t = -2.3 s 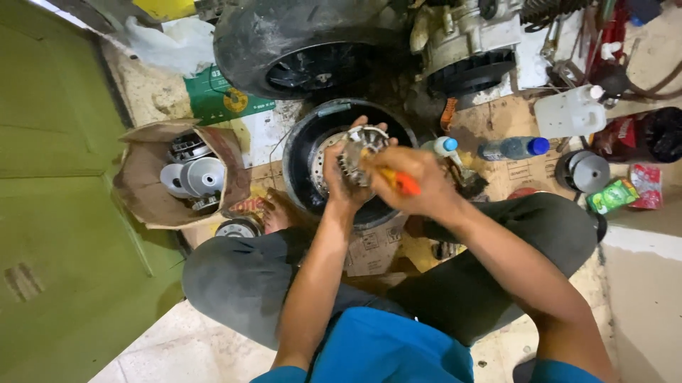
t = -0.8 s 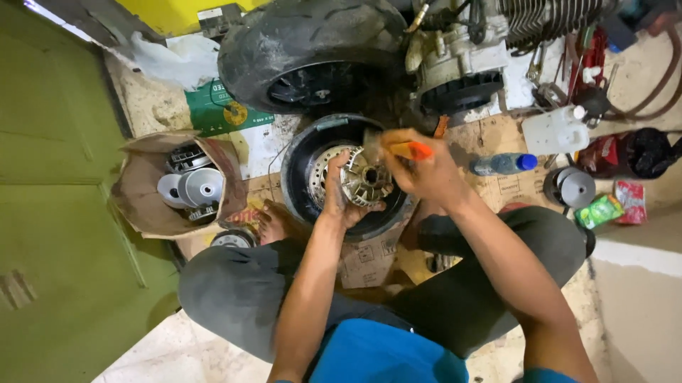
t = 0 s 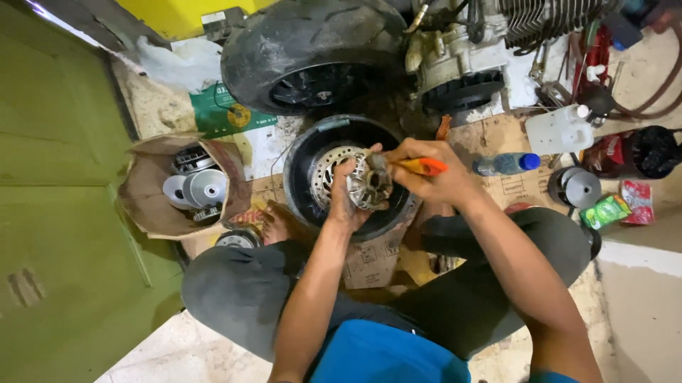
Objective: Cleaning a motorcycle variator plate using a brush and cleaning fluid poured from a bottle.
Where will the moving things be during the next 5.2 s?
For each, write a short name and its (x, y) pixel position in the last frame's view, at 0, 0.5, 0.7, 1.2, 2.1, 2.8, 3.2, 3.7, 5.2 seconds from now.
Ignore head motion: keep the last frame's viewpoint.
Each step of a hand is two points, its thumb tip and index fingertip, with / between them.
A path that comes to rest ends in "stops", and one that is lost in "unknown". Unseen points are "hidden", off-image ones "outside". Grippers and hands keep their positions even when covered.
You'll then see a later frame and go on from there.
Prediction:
round metal variator plate: (370, 180) (361, 172) (361, 173) (368, 174) (364, 176) (363, 176) (350, 173) stops
brush with yellow-orange handle: (408, 165) (413, 149) (407, 152) (408, 150) (395, 163) (393, 166) (401, 179) (398, 183) (412, 179)
left hand: (348, 156)/(374, 145) (331, 152)/(365, 142) (329, 154)/(363, 133) (337, 150)/(365, 136) (332, 158)/(358, 136) (332, 157)/(354, 136) (325, 156)/(343, 132) (325, 155)/(347, 132) (319, 155)/(351, 132)
right hand: (395, 170)/(393, 165) (392, 153)/(400, 136) (390, 154)/(392, 141) (390, 150)/(392, 143) (375, 154)/(386, 157) (375, 156)/(383, 159) (380, 181)/(384, 171) (378, 188)/(379, 177) (382, 182)/(383, 171)

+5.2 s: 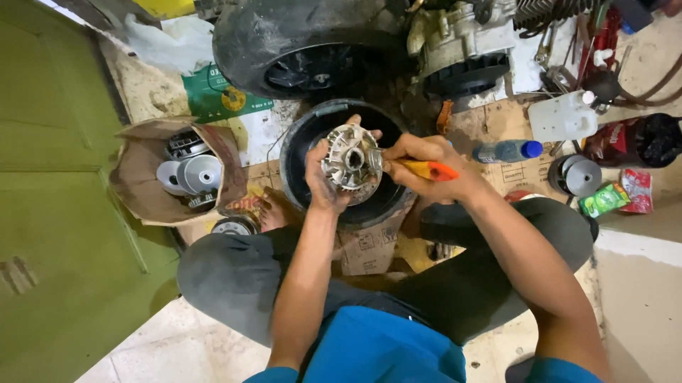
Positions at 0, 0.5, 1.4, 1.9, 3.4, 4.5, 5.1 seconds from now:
round metal variator plate: (353, 157) (353, 158) (342, 160) (344, 158) (360, 163) (362, 165) (362, 170)
brush with yellow-orange handle: (416, 167) (404, 176) (409, 154) (402, 157) (397, 153) (404, 140) (390, 147)
left hand: (319, 141)/(352, 117) (326, 149)/(350, 115) (310, 169)/(343, 116) (313, 165)/(345, 117) (328, 143)/(348, 121) (332, 137)/(365, 124) (334, 146)/(361, 128)
right hand: (384, 170)/(386, 159) (378, 179)/(383, 169) (390, 153)/(390, 146) (380, 159)/(387, 145) (380, 153)/(384, 137) (386, 137)/(384, 128) (370, 146)/(385, 138)

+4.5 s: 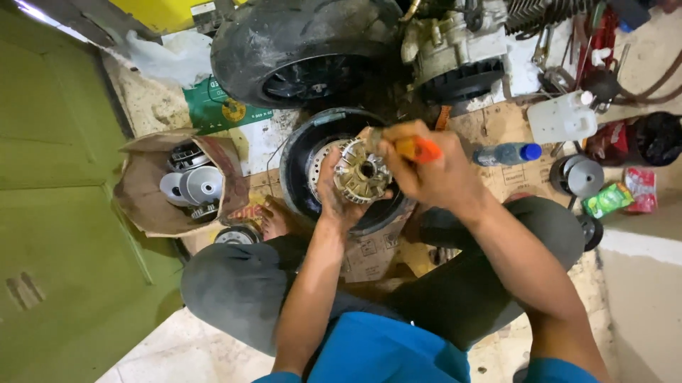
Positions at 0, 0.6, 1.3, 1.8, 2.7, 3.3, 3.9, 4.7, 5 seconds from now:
round metal variator plate: (362, 170) (362, 176) (353, 167) (357, 169) (361, 170) (346, 167) stops
brush with yellow-orange handle: (403, 147) (389, 153) (405, 150) (402, 151) (402, 141) (398, 179) (403, 170) (395, 181) (398, 183)
left hand: (332, 143)/(366, 131) (334, 152)/(361, 134) (311, 144)/(355, 132) (322, 146)/(361, 136) (331, 167)/(346, 132) (327, 157)/(334, 125) (335, 161)/(341, 128) (344, 161)/(347, 128) (338, 156)/(341, 123)
right hand: (385, 144)/(383, 134) (369, 152)/(384, 144) (385, 138)/(396, 136) (386, 143)/(395, 141) (380, 136)/(390, 139) (379, 187)/(383, 171) (388, 175)/(391, 164) (376, 184)/(379, 175) (378, 189)/(376, 177)

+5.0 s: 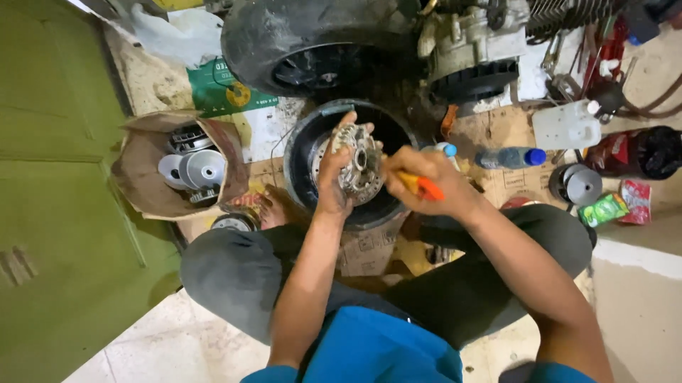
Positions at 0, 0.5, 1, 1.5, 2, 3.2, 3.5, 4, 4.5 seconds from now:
round metal variator plate: (355, 160) (349, 159) (353, 161) (358, 163) (354, 163) (342, 157) (337, 156) (363, 149) (369, 156)
brush with yellow-orange handle: (407, 179) (412, 169) (412, 164) (414, 172) (411, 175) (411, 171) (401, 168) (405, 135) (415, 146)
left hand: (345, 148)/(350, 115) (328, 152)/(351, 116) (330, 156)/(358, 120) (326, 150)/(368, 126) (321, 155)/(363, 124) (300, 160)/(336, 117) (297, 160)/(310, 127) (376, 178)/(345, 145) (363, 169)/(364, 117)
right hand: (386, 183)/(384, 172) (393, 169)/(392, 162) (393, 157)/(393, 153) (395, 162)/(393, 155) (390, 172)/(393, 167) (392, 171)/(393, 161) (385, 169)/(379, 160) (385, 140)/(388, 124) (398, 142)/(399, 133)

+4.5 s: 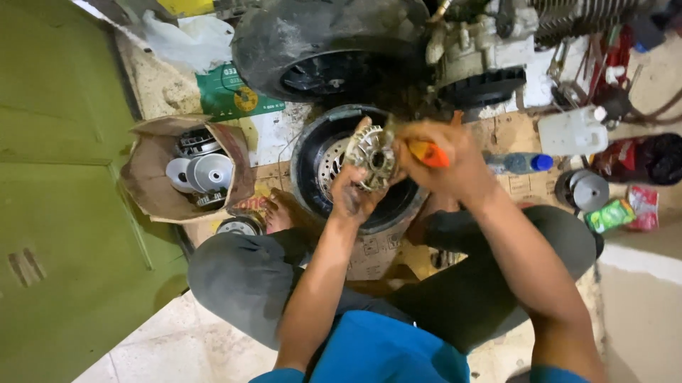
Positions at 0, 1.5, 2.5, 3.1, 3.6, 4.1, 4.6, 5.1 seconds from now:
brush with yellow-orange handle: (417, 148) (414, 153) (410, 180) (415, 175) (418, 179) (404, 183) (415, 175) (406, 195)
left hand: (365, 171)/(365, 120) (347, 155)/(362, 122) (390, 165)/(379, 144) (368, 151)/(374, 157) (370, 151)/(390, 171) (365, 153)/(374, 186) (377, 153)/(381, 182) (368, 154)/(383, 165)
right hand: (400, 145)/(401, 135) (399, 153)/(405, 150) (379, 182)/(388, 177) (394, 185)/(403, 177) (393, 170)/(401, 172) (381, 180)/(390, 182) (385, 171)/(395, 174) (383, 186)/(390, 187)

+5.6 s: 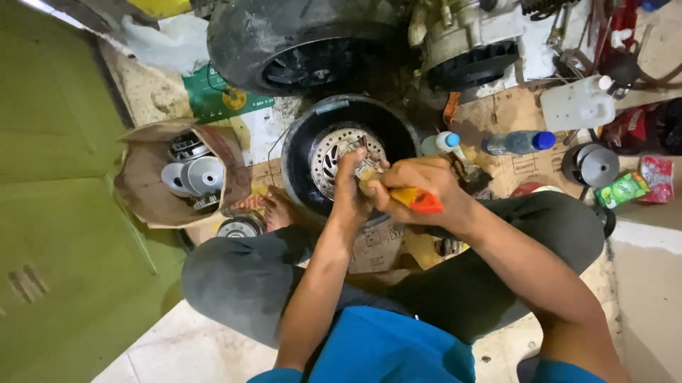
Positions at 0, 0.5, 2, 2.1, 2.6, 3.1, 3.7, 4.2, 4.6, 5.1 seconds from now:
brush with yellow-orange handle: (401, 195) (405, 194) (423, 179) (410, 191) (397, 192) (398, 192) (409, 190) (411, 195) (410, 177) (415, 167)
left hand: (355, 147)/(367, 151) (355, 145)/(370, 152) (332, 145)/(366, 150) (331, 142)/(362, 147) (323, 141)/(344, 138) (322, 136)/(349, 142) (316, 136)/(341, 145) (322, 135)/(347, 142) stops
right hand: (373, 183)/(383, 188) (375, 183)/(381, 187) (391, 167)/(407, 176) (383, 191)/(390, 187) (384, 189)/(393, 190) (382, 181)/(393, 187) (386, 182)/(396, 177) (389, 171)/(403, 184) (388, 158)/(393, 164) (390, 151)/(402, 159)

